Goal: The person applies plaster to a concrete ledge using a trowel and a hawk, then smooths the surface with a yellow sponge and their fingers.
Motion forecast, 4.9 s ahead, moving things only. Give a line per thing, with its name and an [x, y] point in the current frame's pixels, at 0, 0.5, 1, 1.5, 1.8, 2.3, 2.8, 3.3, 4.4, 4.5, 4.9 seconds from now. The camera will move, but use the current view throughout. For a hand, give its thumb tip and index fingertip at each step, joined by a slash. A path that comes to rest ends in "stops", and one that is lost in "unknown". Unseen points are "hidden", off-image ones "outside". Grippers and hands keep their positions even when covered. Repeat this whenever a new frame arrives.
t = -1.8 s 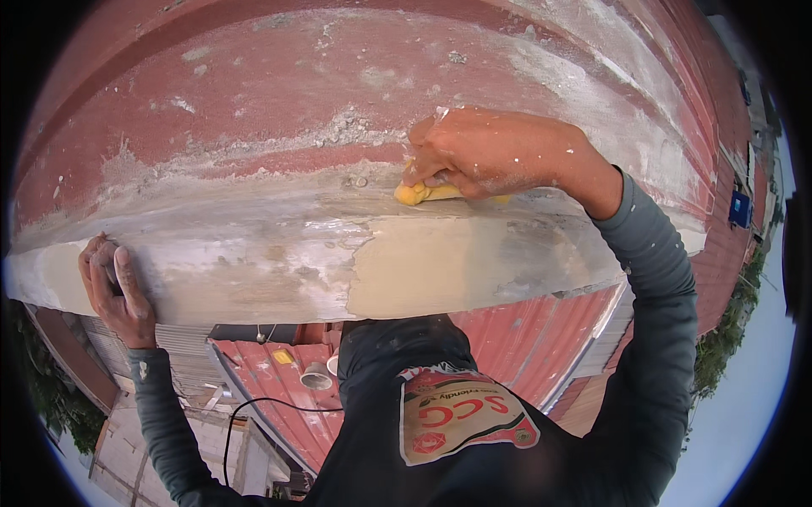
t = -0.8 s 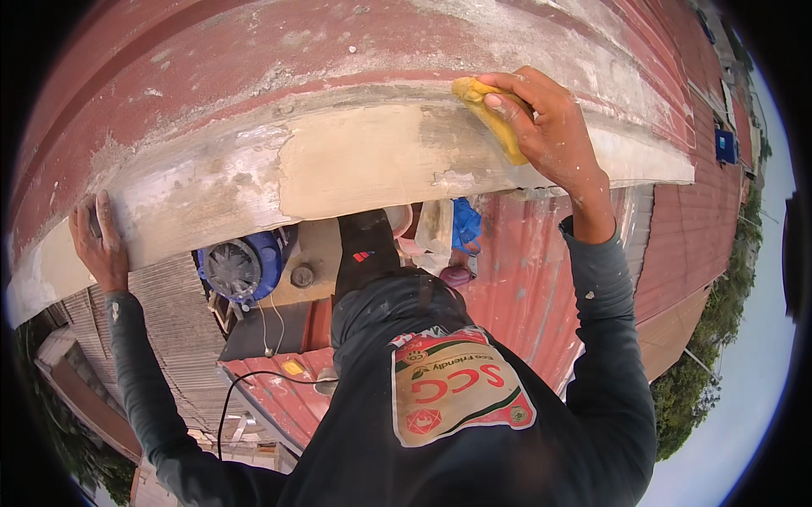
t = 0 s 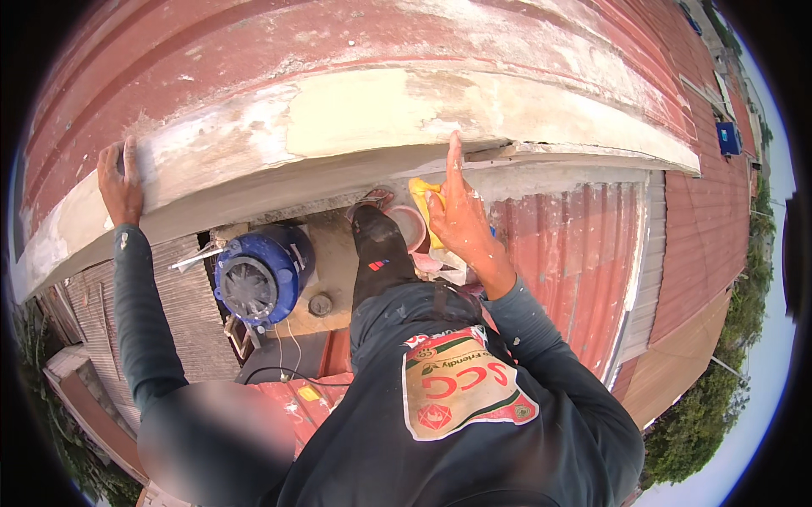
yellow sponge: [429, 209] [465, 165] [240, 199] [420, 36] [359, 65] [380, 84] [351, 82] [410, 81] [447, 72] [445, 73] [342, 89]
left hand: [131, 140]/[128, 144] [132, 142]/[128, 143] [131, 141]/[127, 144] [130, 151]/[129, 156] [125, 165]/[124, 168] [121, 177]/[120, 177] [120, 177]/[119, 178] [118, 180]/[118, 180] [122, 168]/[122, 175] stops
right hand: [436, 195]/[460, 139] [472, 150]/[479, 138] [256, 185]/[260, 164] [402, 18]/[395, 25] [351, 55]/[346, 58] [397, 75]/[392, 79] [390, 72]/[383, 74] [424, 75]/[413, 79] [438, 70]/[433, 74] [437, 69]/[433, 74] [358, 80]/[359, 87]

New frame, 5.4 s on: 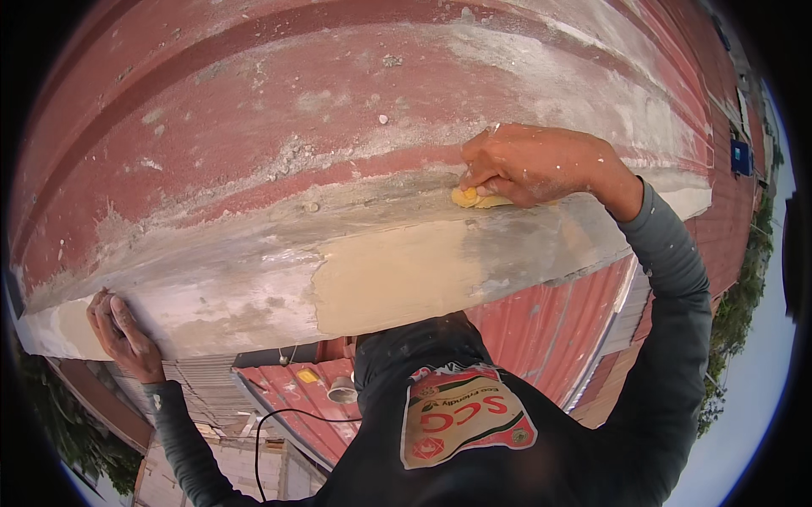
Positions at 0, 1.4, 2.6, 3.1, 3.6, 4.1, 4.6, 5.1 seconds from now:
yellow sponge: [477, 199] [410, 178] [519, 290] [473, 216] [598, 249] [580, 223] stops
left hand: [113, 299]/[112, 293] [108, 287]/[107, 281] [77, 245]/[71, 235] [74, 246]/[67, 230] [80, 249]/[73, 236] [80, 252]/[76, 239] [84, 256]/[85, 253] [92, 258]/[89, 253]
right hand: [471, 191]/[468, 190] [460, 197]/[436, 167] [536, 291]/[534, 280] [488, 216]/[486, 211] [606, 271]/[608, 262] [494, 235]/[492, 229] [488, 199]/[487, 198] [484, 200]/[487, 198]

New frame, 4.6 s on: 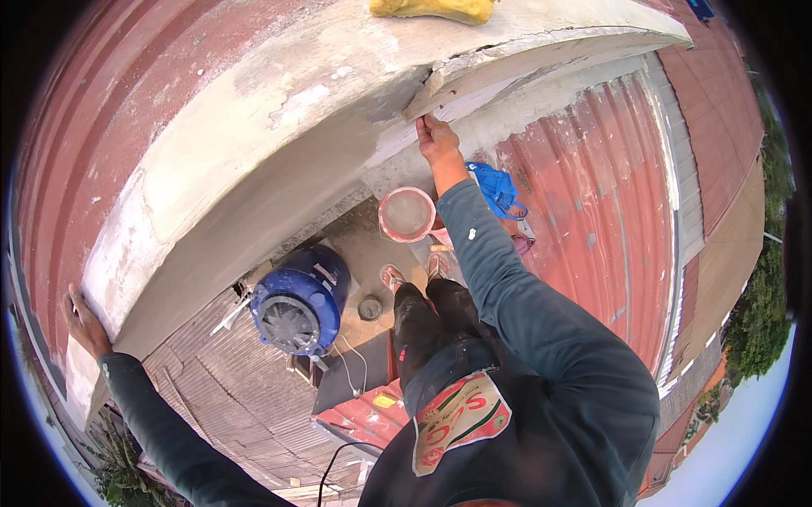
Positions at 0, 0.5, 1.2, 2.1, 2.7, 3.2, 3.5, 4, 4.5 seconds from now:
right hand: [427, 111]/[428, 111] [427, 116]/[430, 113] [424, 120]/[427, 117] [425, 124]/[424, 120] [420, 125]/[423, 122] [431, 117]/[424, 117] [429, 121]/[423, 118] [425, 128]/[424, 123] [417, 128]/[422, 125]

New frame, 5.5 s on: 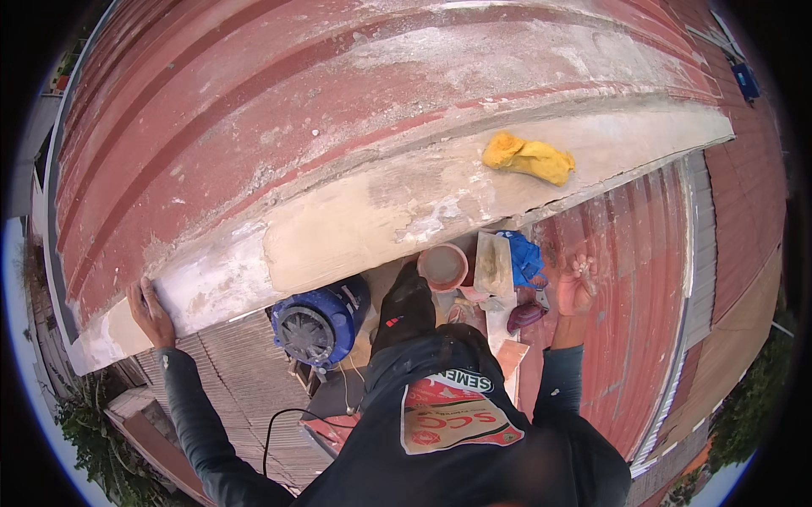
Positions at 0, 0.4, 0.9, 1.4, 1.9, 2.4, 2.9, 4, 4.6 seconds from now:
left hand: [144, 281]/[148, 289] [148, 295]/[151, 293] [148, 298]/[150, 295] stops
right hand: [583, 270]/[587, 261] [543, 160]/[545, 156] [349, 179]/[345, 179] [384, 186]/[328, 177] [359, 174]/[320, 136] [342, 196]/[304, 150] [371, 168]/[346, 163] [401, 170]/[355, 184] [396, 158]/[353, 178]

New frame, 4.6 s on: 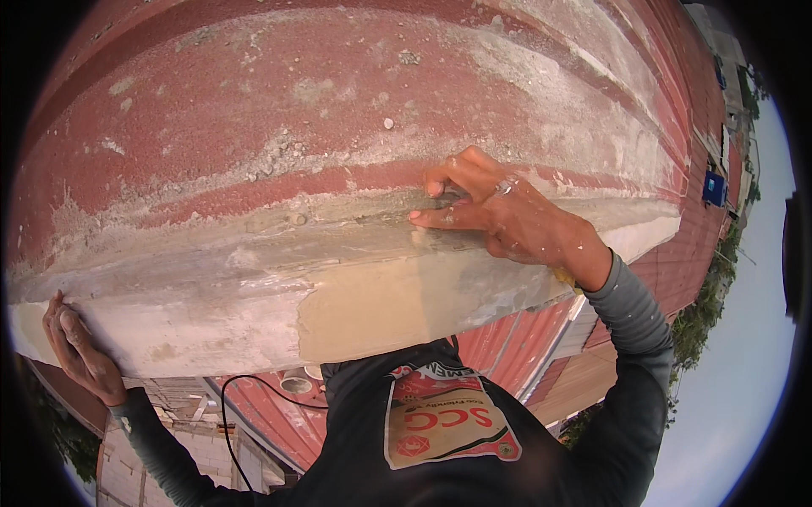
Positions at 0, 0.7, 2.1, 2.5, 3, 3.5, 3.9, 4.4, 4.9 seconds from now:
yellow sponge: [563, 275] [563, 275] [563, 275] [563, 275] [563, 275] [567, 264] [430, 225] [520, 230] [364, 246]
right hand: [480, 216]/[425, 219] [489, 240]/[430, 221] [454, 268]/[444, 167] [461, 271]/[436, 184] [462, 290]/[415, 245] [574, 281]/[574, 256] [448, 220]/[419, 203] [535, 226]/[513, 213] [374, 219]/[341, 210]

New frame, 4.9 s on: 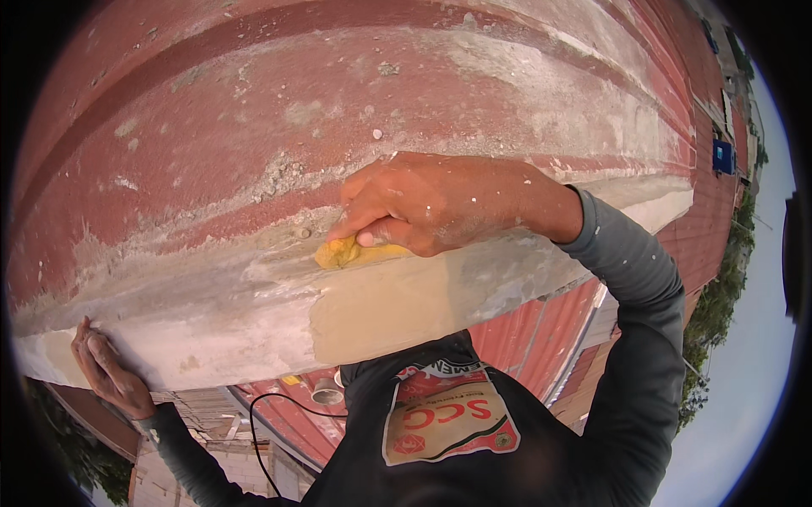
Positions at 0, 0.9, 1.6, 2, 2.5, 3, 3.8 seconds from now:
yellow sponge: [355, 252] [555, 270] [469, 280] [281, 353] [558, 284] [429, 323] [240, 414]
left hand: [89, 339]/[90, 322] [88, 332]/[91, 319] [84, 314]/[86, 299] [78, 304]/[70, 282] [74, 291]/[75, 271] [68, 291]/[71, 270] [68, 302]/[71, 274]
right hand: [370, 227]/[340, 222] [560, 254]/[561, 226] [481, 256]/[465, 239] [303, 315]/[295, 301] [565, 267]/[566, 254] [438, 295]/[438, 292] [242, 373]/[237, 387]

